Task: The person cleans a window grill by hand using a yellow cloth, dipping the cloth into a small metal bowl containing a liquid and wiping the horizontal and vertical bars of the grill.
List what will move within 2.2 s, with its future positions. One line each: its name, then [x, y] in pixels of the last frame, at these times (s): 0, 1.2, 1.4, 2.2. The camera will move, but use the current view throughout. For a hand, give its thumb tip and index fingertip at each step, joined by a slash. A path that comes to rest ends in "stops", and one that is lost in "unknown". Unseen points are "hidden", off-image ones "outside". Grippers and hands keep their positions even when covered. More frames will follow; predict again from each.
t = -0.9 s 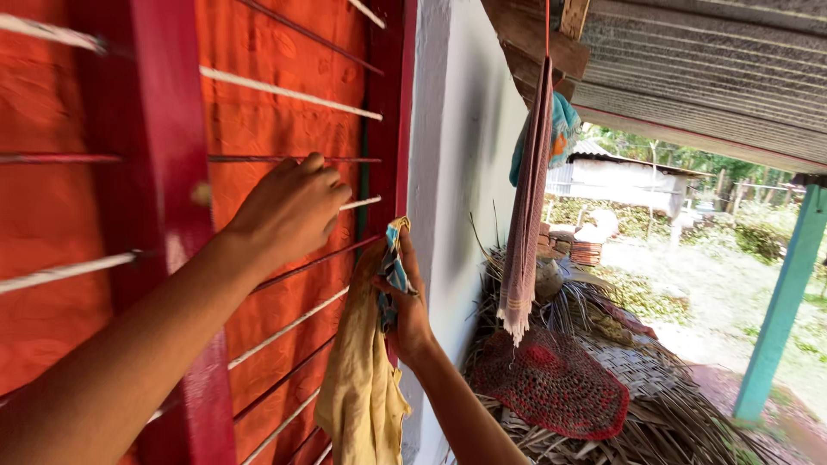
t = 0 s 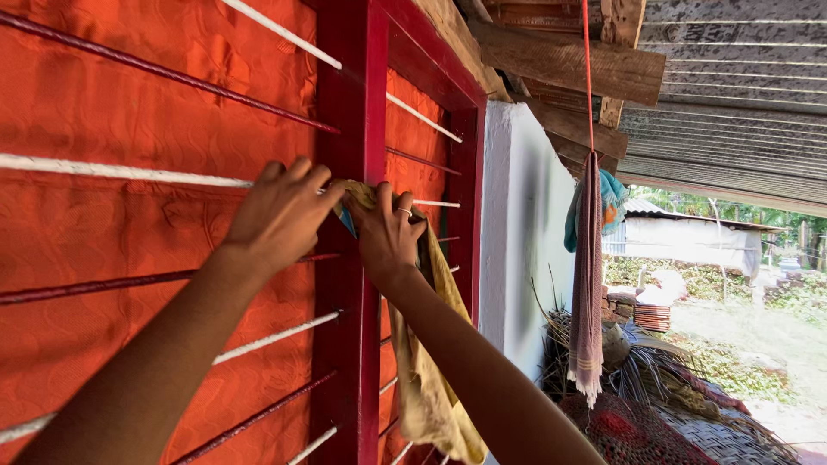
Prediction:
yellow cloth: [424, 342] [403, 353] [393, 365] [401, 299]
left hand: [302, 210]/[334, 182] [310, 209]/[322, 179] [304, 211]/[318, 185] [299, 215]/[304, 188]
right hand: [376, 236]/[347, 193] [363, 234]/[340, 206] [376, 275]/[335, 244] [343, 180]/[346, 144]

